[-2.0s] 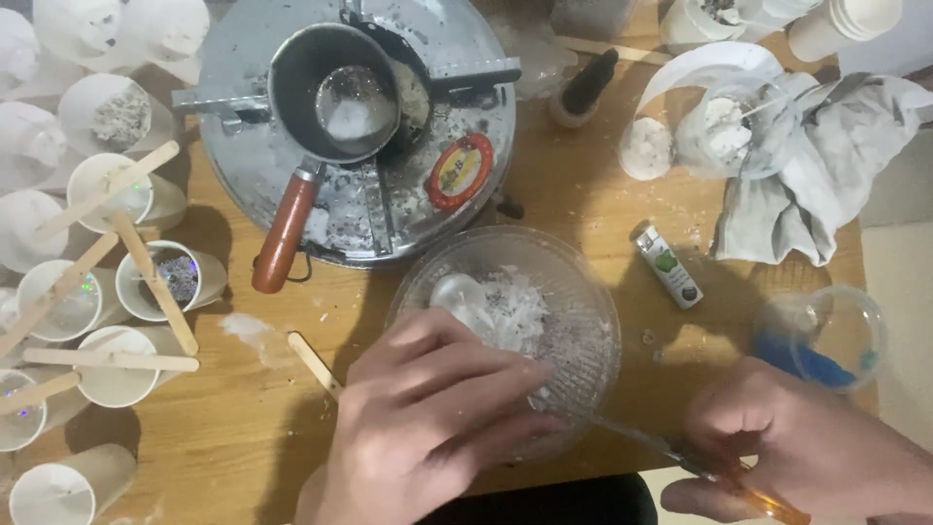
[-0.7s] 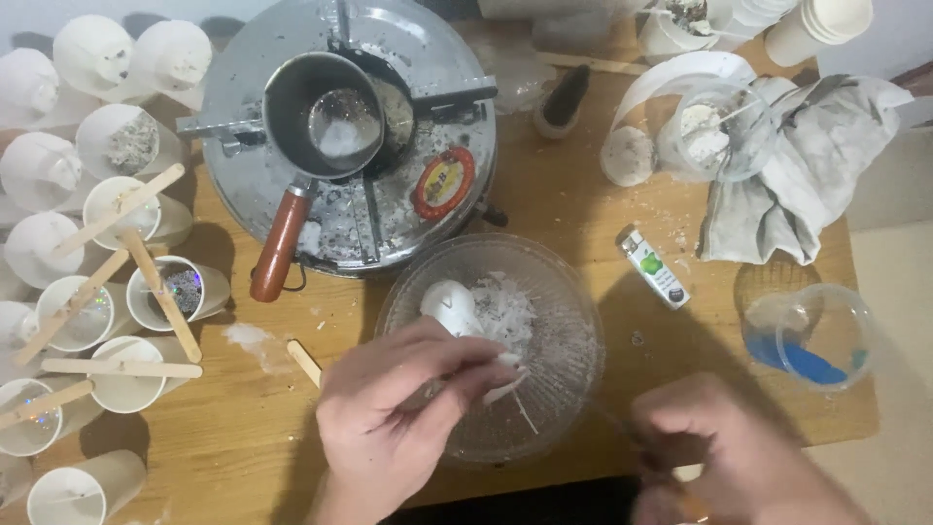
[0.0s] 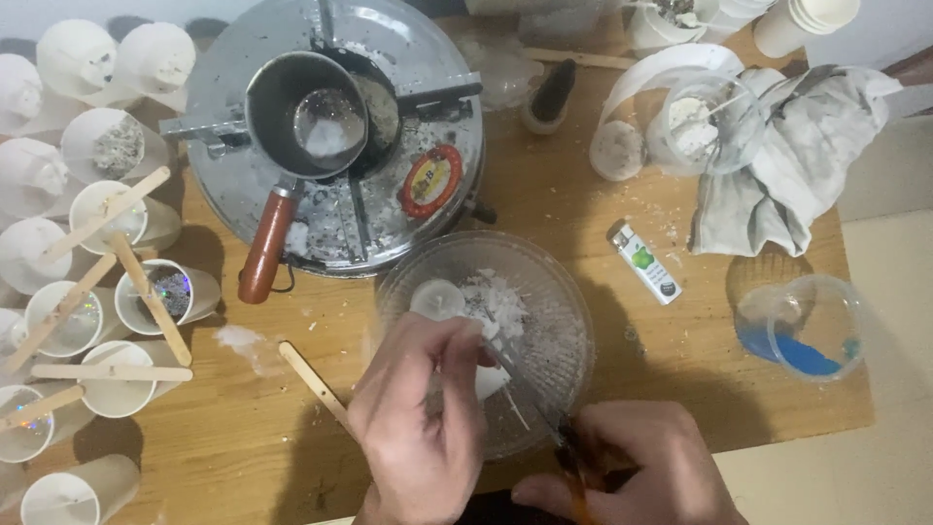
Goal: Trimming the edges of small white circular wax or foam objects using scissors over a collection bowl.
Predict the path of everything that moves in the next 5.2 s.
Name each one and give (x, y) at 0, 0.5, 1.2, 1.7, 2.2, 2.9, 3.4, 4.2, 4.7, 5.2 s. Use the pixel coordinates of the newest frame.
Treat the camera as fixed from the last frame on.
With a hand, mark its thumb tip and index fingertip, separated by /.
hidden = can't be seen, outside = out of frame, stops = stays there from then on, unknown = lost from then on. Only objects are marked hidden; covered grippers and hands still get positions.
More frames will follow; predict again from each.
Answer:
orange-handled scissors: (564, 437) (562, 439) (538, 444) (534, 446) (537, 440) (538, 444) (536, 444) (544, 443) (533, 450) (537, 450)
left hand: (460, 335)/(476, 354) (479, 334)/(492, 348) (455, 333)/(471, 340) (463, 333)/(473, 352) (468, 333)/(474, 366) (476, 331)/(478, 365) (467, 328)/(477, 355) (469, 322)/(475, 356) (447, 313)/(461, 327) (440, 317)/(460, 360)
right hand: (516, 487)/(614, 480) (519, 485)/(609, 491) (502, 471)/(581, 501) (496, 508)/(574, 502) (499, 490)/(583, 503) (510, 500)/(597, 499) (499, 497)/(586, 503) (493, 496)/(605, 502) (509, 500)/(588, 499) (503, 498)/(609, 494)

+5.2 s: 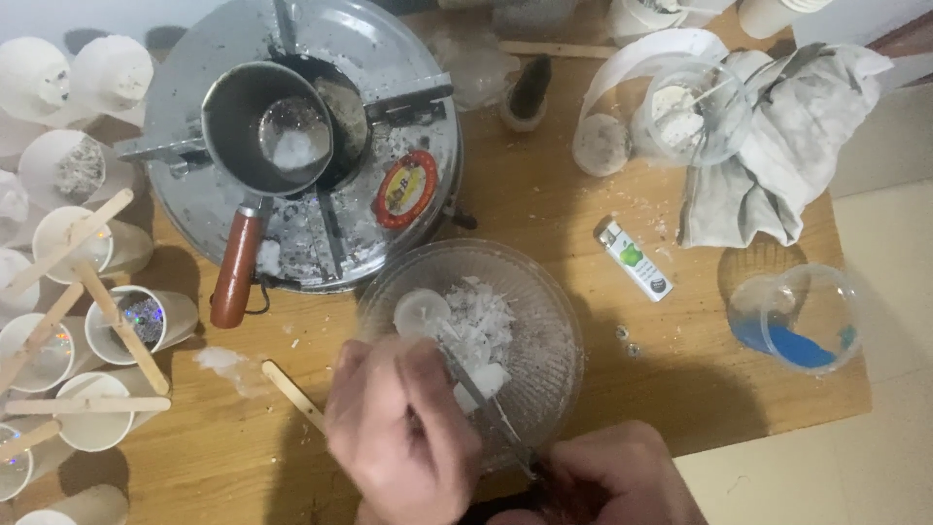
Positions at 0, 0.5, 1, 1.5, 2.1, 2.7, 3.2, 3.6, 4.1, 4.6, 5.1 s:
orange-handled scissors: (528, 464) (622, 356) (606, 343) (589, 339) (663, 383) (678, 488) (684, 480) (671, 458) (673, 456) (675, 463) (679, 471)
clear ribbed plastic bowl: (466, 354) (466, 354) (483, 349) (492, 352) (506, 348) stops
left hand: (411, 342)/(436, 384) (388, 378)/(390, 414) (443, 392)/(430, 450) (444, 390)/(431, 454) (494, 376)/(435, 340) (568, 476)/(550, 412) (577, 451)/(579, 430) (558, 405)/(558, 385) (558, 392)/(555, 363) (556, 411)/(553, 375) (568, 429)/(560, 404)
right hand: (493, 516)/(602, 506) (667, 375)/(697, 363) (638, 364)/(707, 361) (646, 342)/(658, 332) (642, 397)/(702, 410) (662, 515)/(688, 480) (648, 505)/(692, 479) (622, 491)/(712, 455) (657, 490)/(668, 452) (687, 490)/(665, 459) (676, 502)/(678, 465)

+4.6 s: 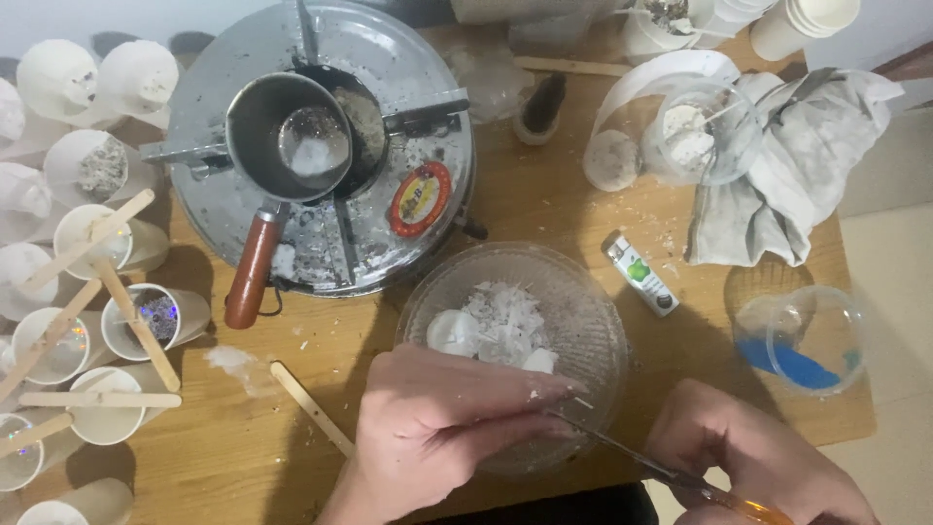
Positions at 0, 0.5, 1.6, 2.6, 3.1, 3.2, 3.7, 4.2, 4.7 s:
orange-handled scissors: (678, 480) (682, 488) (662, 478) (651, 475) (658, 474) (655, 474) (677, 482) stops
left hand: (563, 424)/(561, 389) (574, 443)/(567, 418) (567, 430)/(557, 402) (558, 419)/(555, 394) (550, 422)/(546, 415) (552, 421)/(548, 417) (557, 432)/(554, 415) (549, 439)/(554, 432) (550, 438)/(550, 430)
right hand: (690, 508)/(667, 476) (678, 520)/(681, 482) (668, 509)/(695, 503) (661, 519)/(715, 495) (669, 498)/(662, 481) (670, 504)/(665, 485) (675, 508)/(674, 480) (682, 510)/(682, 472) (668, 513)/(712, 507)

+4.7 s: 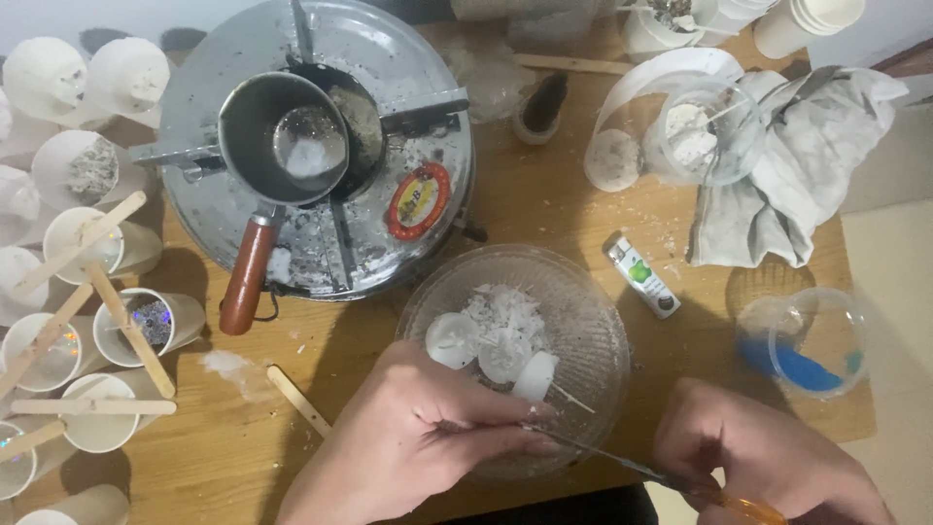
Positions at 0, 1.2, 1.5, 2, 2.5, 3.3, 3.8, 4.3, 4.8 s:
orange-handled scissors: (679, 486) (679, 485) (672, 481) (660, 477) (657, 479) (659, 491) (686, 473) (664, 479) (651, 456)
left hand: (554, 446)/(554, 437) (552, 452)/(556, 450) (538, 440)/(547, 437) (553, 441)/(561, 444) (553, 445)/(566, 431) (552, 436)/(560, 426) (551, 429)/(541, 407) outside/(599, 442) (576, 512)/(665, 440)
right hand: (673, 520)/(715, 512) (669, 506)/(689, 484) (687, 513)/(697, 489) (688, 503)/(672, 484) (687, 502)/(666, 489) (647, 500)/(663, 489) (763, 523)/outside outside/(717, 515) outside/(732, 498)

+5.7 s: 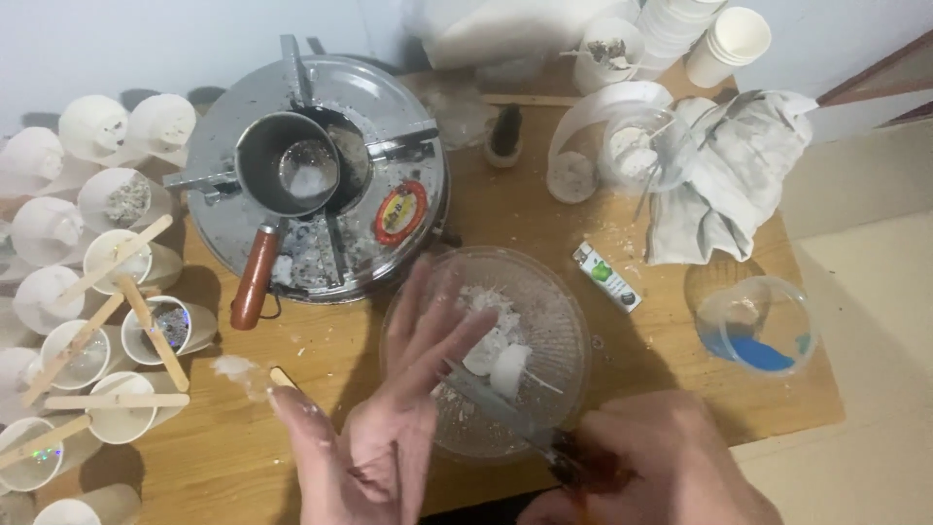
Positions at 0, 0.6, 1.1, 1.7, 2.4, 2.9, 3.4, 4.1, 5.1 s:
orange-handled scissors: (560, 449) (553, 441) (594, 407) (561, 453) (595, 386) (584, 461) (599, 446) (656, 401) (642, 399)
white wax disc with long wick: (509, 369) (509, 369) (509, 369) (509, 369) (509, 369) (509, 369) (509, 369) (509, 369) (485, 361)
left hand: (412, 398)/(469, 307) (304, 375)/(486, 314) (286, 407)/(435, 294) (298, 399)/(466, 297) (509, 379)/(486, 305) (468, 346)/(490, 472) (497, 352)/(522, 484) (464, 412)/(475, 384) (474, 382)/(457, 372)
right hand: (525, 510)/(609, 487) (518, 489)/(595, 482) (551, 465)/(601, 452) (538, 502)/(619, 494) (563, 434)/(619, 440) (567, 508)/(665, 481) (567, 485)/(658, 483) (625, 450)/(729, 443) (608, 439)/(671, 430)

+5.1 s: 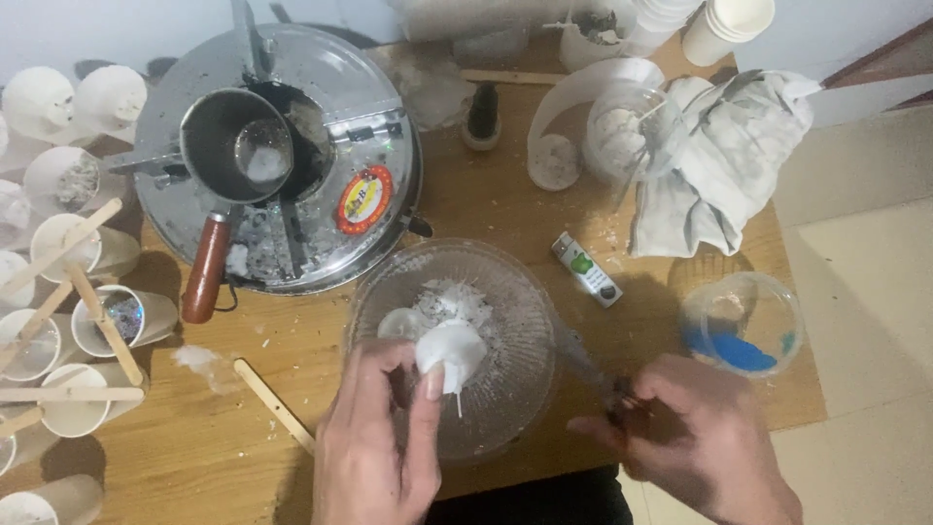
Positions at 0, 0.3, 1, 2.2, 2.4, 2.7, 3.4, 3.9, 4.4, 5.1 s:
orange-handled scissors: (612, 397) (558, 411) (538, 429) (535, 444) (528, 448) (531, 441) (521, 441) (515, 438) (520, 433) (569, 402)
white wax disc with long wick: (450, 354) (452, 359) (444, 389) (423, 384) (431, 381) (423, 379) (417, 377) (415, 371) (419, 376) (397, 357)
left hand: (430, 380)/(416, 368) (431, 387)/(424, 361) (433, 393)/(427, 368) (407, 379)/(410, 363) (418, 386)/(405, 357) (409, 380)/(400, 356) (403, 389)/(390, 366) (403, 381)/(387, 356) (403, 387)/(390, 360) (393, 382)/(381, 334)
right hand: (575, 437)/(640, 429) (530, 436)/(595, 425) (537, 466)/(593, 470) (508, 494)/(572, 491) (495, 507)/(570, 497) (503, 487)/(585, 489) (486, 481)/(570, 479) (482, 507)/(557, 487) (487, 481)/(547, 473) (547, 442)/(591, 423)

